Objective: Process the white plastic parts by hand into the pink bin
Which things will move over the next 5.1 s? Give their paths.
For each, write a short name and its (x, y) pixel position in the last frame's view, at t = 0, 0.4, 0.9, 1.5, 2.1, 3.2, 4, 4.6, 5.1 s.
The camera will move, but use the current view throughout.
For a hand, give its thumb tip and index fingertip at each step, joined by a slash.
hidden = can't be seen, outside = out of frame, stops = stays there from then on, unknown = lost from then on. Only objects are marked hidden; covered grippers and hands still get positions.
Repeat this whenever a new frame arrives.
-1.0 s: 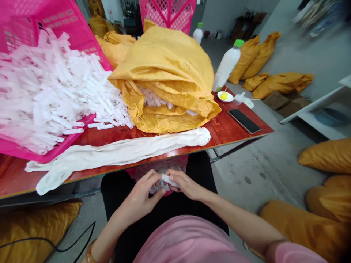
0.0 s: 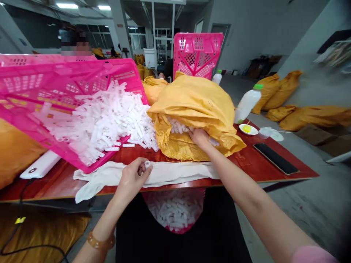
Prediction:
flat white plastic strip: (147, 164) (162, 175) (173, 189) (179, 201) hidden hidden hidden hidden hidden
white plastic tube part: hidden (193, 168) (201, 197) (189, 205) (185, 202) hidden hidden hidden hidden
flat white plastic strip: hidden hidden hidden hidden hidden (142, 164) (176, 191) hidden hidden
white plastic tube part: hidden hidden hidden hidden hidden hidden (195, 196) (183, 198) (182, 199)
left hand: (152, 165)/(148, 164) (168, 174)/(168, 175) (172, 187)/(169, 184) (185, 204)/(183, 200) (181, 201)/(182, 217) (145, 163)/(144, 163) (180, 195)/(178, 187) (177, 195)/(173, 207) (157, 174)/(158, 172)
right hand: (188, 134)/(193, 135) (193, 174)/(186, 169) (203, 181)/(196, 190) (183, 208)/(183, 209) (182, 206)/(177, 197) (184, 135)/(185, 131) (191, 203)/(186, 199) (184, 205)/(178, 198) (185, 213)/(180, 196)

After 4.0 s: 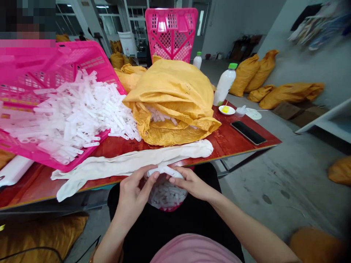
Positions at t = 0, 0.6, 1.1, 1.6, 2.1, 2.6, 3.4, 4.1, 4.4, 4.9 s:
white plastic tube part: (174, 173) (164, 177) (168, 180) hidden hidden hidden hidden hidden hidden hidden
flat white plastic strip: hidden hidden hidden (124, 147) (131, 159) (155, 177) hidden hidden hidden hidden
white plastic tube part: hidden hidden hidden hidden (173, 144) (173, 177) (165, 181) (170, 187) (169, 197) (168, 199)
left hand: (158, 173)/(157, 168) (156, 175)/(155, 186) (138, 160)/(141, 159) (127, 145)/(125, 148) (134, 158)/(135, 154) (160, 176)/(161, 173) (158, 179)/(158, 191) (161, 185)/(163, 184) (163, 190)/(163, 191) (162, 192)/(163, 192)
right hand: (170, 179)/(166, 178) (165, 183)/(160, 178) (172, 191)/(166, 178) (171, 122)/(172, 125) (170, 146)/(171, 140) (168, 182)/(165, 180) (164, 185)/(161, 183) (166, 181)/(164, 188) (166, 190)/(166, 197) (165, 190)/(166, 198)

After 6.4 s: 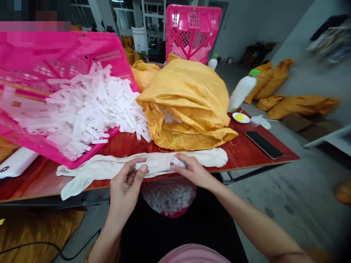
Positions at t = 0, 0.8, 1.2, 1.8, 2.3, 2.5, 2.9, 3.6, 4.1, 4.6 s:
white plastic tube part: (178, 161) (180, 191) (180, 194) (183, 213) (185, 202) hidden hidden hidden hidden hidden
flat white plastic strip: hidden hidden hidden hidden hidden hidden hidden (154, 163) (167, 188) hidden
white plastic tube part: hidden hidden hidden hidden hidden hidden hidden (180, 163) (182, 187) (179, 189)
left hand: (147, 167)/(146, 161) (170, 187)/(170, 193) (171, 192)/(170, 205) (174, 209)/(176, 212) (183, 223)/(187, 207) (154, 162)/(154, 159) (138, 138)/(137, 140) (154, 167)/(152, 160) (170, 189)/(170, 183) (169, 188)/(166, 181)
right hand: (173, 162)/(176, 164) (177, 198)/(171, 193) (177, 205)/(174, 203) (179, 208)/(179, 212) (177, 203)/(179, 206) (177, 201)/(175, 189) (183, 130)/(179, 128) (179, 166)/(178, 166) (180, 194)/(176, 189) (178, 198)/(176, 196)

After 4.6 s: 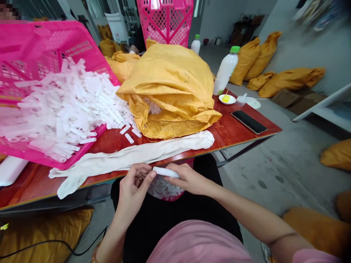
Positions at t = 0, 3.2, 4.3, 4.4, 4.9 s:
flat white plastic strip: hidden (164, 139) (149, 159) (156, 160) hidden
white plastic tube part: hidden hidden (175, 157) (175, 162) (169, 172)
left hand: (155, 173)/(154, 167) (167, 139)/(167, 141) (149, 161)/(147, 155) (155, 165)/(153, 158) (159, 171)/(158, 170)
right hand: (165, 180)/(165, 179) (163, 119)/(161, 112) (169, 162)/(171, 161) (169, 169)/(170, 168) (164, 182)/(166, 181)

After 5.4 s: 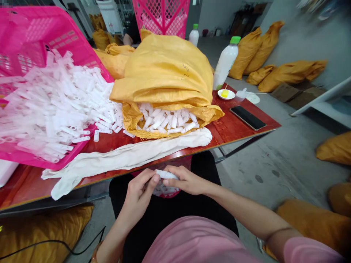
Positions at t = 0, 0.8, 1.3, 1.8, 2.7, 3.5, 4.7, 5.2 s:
white plastic tube part: (167, 175) (171, 182) hidden hidden hidden hidden hidden hidden
flat white plastic strip: hidden hidden (126, 139) (122, 151) (148, 160) hidden hidden hidden
white plastic tube part: hidden hidden hidden hidden (168, 161) (160, 169) (165, 177) hidden
left hand: (159, 177)/(160, 184) (164, 190)/(168, 183) (131, 140)/(129, 139) (130, 151)/(128, 152) (149, 161)/(147, 156) (151, 166)/(153, 175) (164, 189)/(166, 183) (124, 128)/(119, 131)
right hand: (164, 181)/(163, 182) (166, 185)/(167, 185) (173, 128)/(170, 129) (164, 121)/(161, 125) (162, 167)/(159, 161) (159, 175)/(158, 173) (163, 180)/(166, 184) (170, 156)/(168, 156)

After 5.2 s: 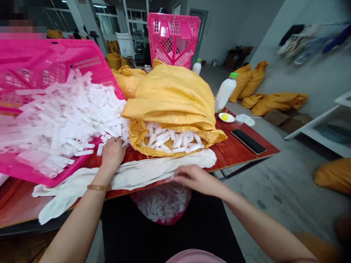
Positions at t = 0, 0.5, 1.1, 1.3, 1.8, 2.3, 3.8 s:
flat white plastic strip: hidden (127, 170) (154, 195) hidden hidden hidden hidden
white plastic tube part: hidden (180, 142) (173, 193) (169, 193) (170, 193) (169, 207) hidden
left hand: (130, 144)/(125, 147) (127, 170)/(127, 166) (155, 196)/(156, 190) (159, 190)/(157, 181) (161, 195)/(161, 204) (164, 204)/(163, 211) (148, 184)/(145, 178)
right hand: (176, 177)/(174, 177) (176, 145)/(175, 141) (170, 201)/(163, 193) (166, 202)/(159, 194) (169, 199)/(166, 202) (166, 205)/(172, 208) (174, 181)/(171, 178)

